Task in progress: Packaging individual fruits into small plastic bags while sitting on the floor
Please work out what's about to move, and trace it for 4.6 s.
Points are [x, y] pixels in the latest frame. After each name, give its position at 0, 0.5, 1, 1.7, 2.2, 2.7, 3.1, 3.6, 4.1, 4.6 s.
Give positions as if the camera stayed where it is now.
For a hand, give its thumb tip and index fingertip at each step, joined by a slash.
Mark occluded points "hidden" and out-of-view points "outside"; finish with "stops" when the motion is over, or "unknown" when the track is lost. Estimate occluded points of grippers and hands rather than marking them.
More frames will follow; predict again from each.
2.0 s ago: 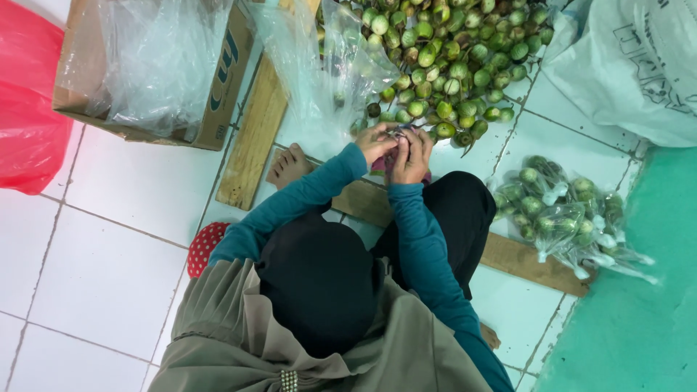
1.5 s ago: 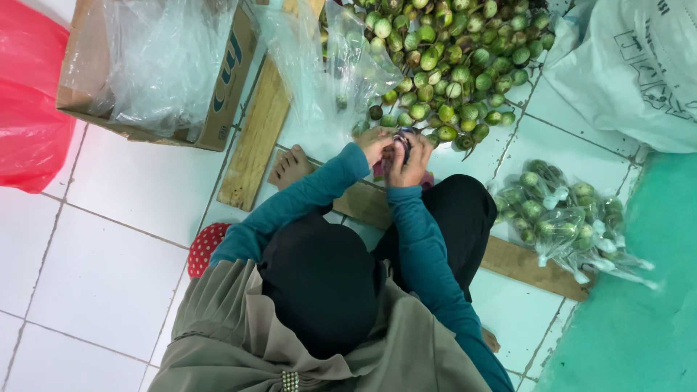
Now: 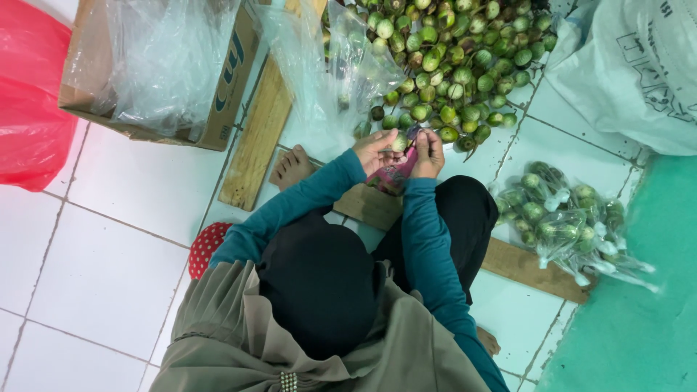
small round green fruit: [399, 143] [401, 150] [399, 147] [395, 139] [404, 141] [400, 145] [395, 144] [390, 143] [384, 142] [388, 150]
left hand: [397, 131]/[397, 134] [400, 138]/[399, 144] [398, 140]/[398, 139] [393, 134]/[394, 134] [399, 137]/[404, 129] [402, 141]/[407, 131] [399, 144]/[400, 135] [397, 146]/[395, 140] [396, 151]/[394, 132] [386, 159]/[399, 127]
right hand: [423, 134]/[423, 128] [426, 135]/[427, 131] [418, 135]/[419, 130] [421, 137]/[422, 132] [427, 136]/[427, 133] [416, 135]/[416, 132] [404, 140]/[407, 135] [399, 141]/[402, 142] [440, 137]/[437, 141] [397, 141]/[400, 141]

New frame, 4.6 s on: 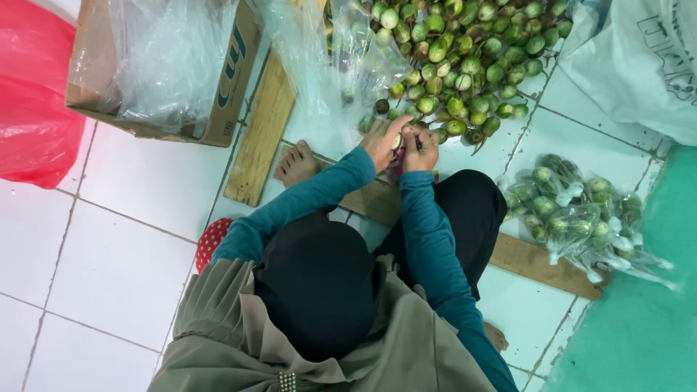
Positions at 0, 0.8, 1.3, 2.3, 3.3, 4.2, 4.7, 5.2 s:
small round green fruit: [396, 140] [395, 135] [425, 120] hidden hidden hidden hidden hidden
small round green fruit: hidden hidden hidden hidden [439, 137] [417, 129] [384, 116] [385, 125]
small clear plastic bag: [368, 60] [368, 60] [365, 50] [364, 66] [353, 63] [366, 58] stops
left hand: [394, 150]/[408, 117] [403, 145]/[401, 102] [390, 83]/[400, 62] [390, 85]/[384, 86] [336, 40]/[335, 29] [420, 133]/[424, 115] [398, 114]/[392, 108] [397, 125]/[392, 116]
right hand: [406, 131]/[409, 131] [405, 145]/[416, 129] [434, 131]/[434, 124] [407, 87]/[396, 77] [445, 138]/[447, 126] [432, 133]/[440, 109] [392, 155]/[397, 149] [408, 134]/[412, 128]

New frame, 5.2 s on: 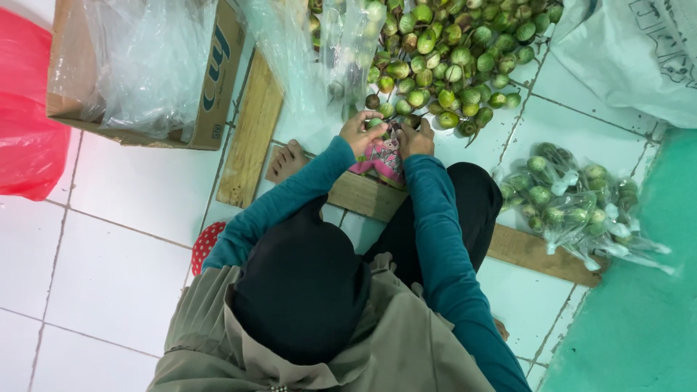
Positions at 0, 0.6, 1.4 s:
pink printed wrapper: [381, 156] [381, 156] [404, 129]
left hand: [387, 123]/[382, 114] [389, 129]/[385, 121] [400, 141]/[394, 125]
right hand: [400, 130]/[403, 124] [428, 100]/[428, 87] [400, 140]/[402, 137]

